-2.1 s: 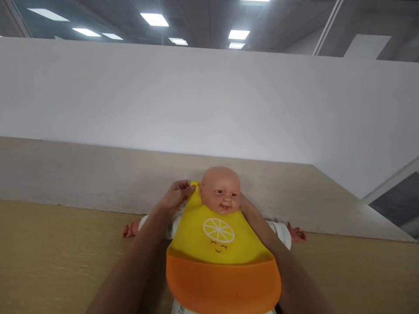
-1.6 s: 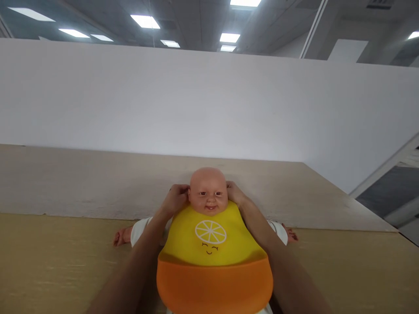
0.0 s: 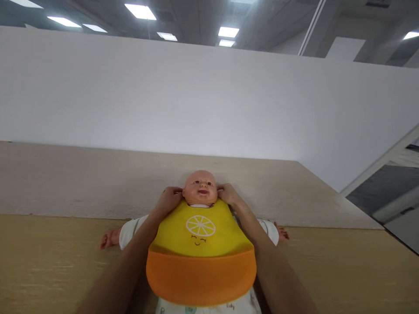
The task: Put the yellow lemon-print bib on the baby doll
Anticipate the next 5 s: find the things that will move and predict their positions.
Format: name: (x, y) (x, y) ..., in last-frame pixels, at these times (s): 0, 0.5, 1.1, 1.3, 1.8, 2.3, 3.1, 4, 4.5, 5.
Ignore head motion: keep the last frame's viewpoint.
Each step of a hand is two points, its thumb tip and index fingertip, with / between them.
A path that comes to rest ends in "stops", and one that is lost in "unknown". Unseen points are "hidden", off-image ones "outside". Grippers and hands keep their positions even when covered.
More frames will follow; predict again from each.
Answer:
yellow lemon-print bib: (200, 244) (200, 244) (201, 233) (200, 234) (200, 233) (200, 247) (204, 247) (201, 236) (202, 233) (200, 232)
baby doll in white pajamas: (201, 260) (203, 274) stops
left hand: (183, 196)/(189, 195) (183, 204)/(183, 197) (182, 201)/(182, 201) (180, 201)/(180, 204) (167, 207)/(170, 200) (169, 275)/(172, 247) (180, 273)/(181, 249) (175, 205)/(175, 204) (166, 204)/(168, 198) (137, 242)/(146, 225)
right hand: (216, 196)/(212, 197) (221, 205)/(218, 195) (222, 204)/(222, 198) (223, 201)/(222, 196) (229, 201)/(228, 193) (244, 235)/(240, 230) (243, 231)/(238, 226) (227, 208)/(224, 202) (227, 208)/(224, 204) (254, 231)/(246, 221)

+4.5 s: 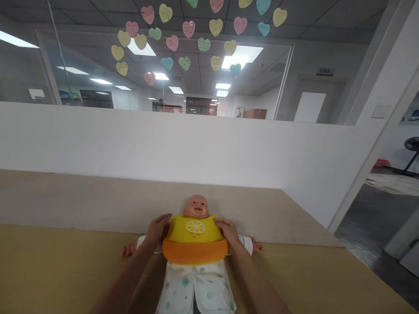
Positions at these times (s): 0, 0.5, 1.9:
left hand: (171, 219)/(173, 216) (148, 250)/(155, 237) (153, 313)/(161, 291)
right hand: (215, 223)/(213, 221) (235, 242)/(230, 235) outside/(228, 273)

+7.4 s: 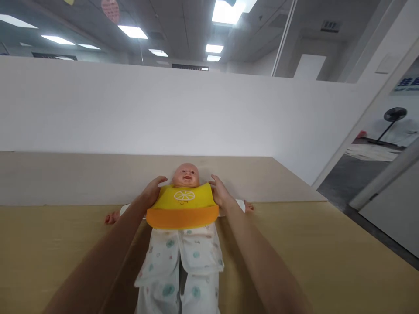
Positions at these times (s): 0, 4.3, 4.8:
yellow lemon-print bib: (183, 205) outside outside
baby doll in white pajamas: (181, 235) outside outside
left hand: (171, 181)/(174, 188) outside/(153, 288) (148, 309)/(157, 285)

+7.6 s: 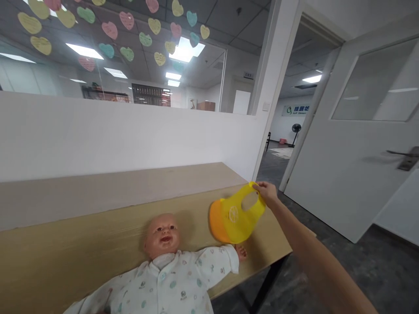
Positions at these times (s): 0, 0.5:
yellow lemon-print bib: (236, 216) (242, 225)
right hand: (253, 186)/(255, 188) (272, 214)/(273, 214)

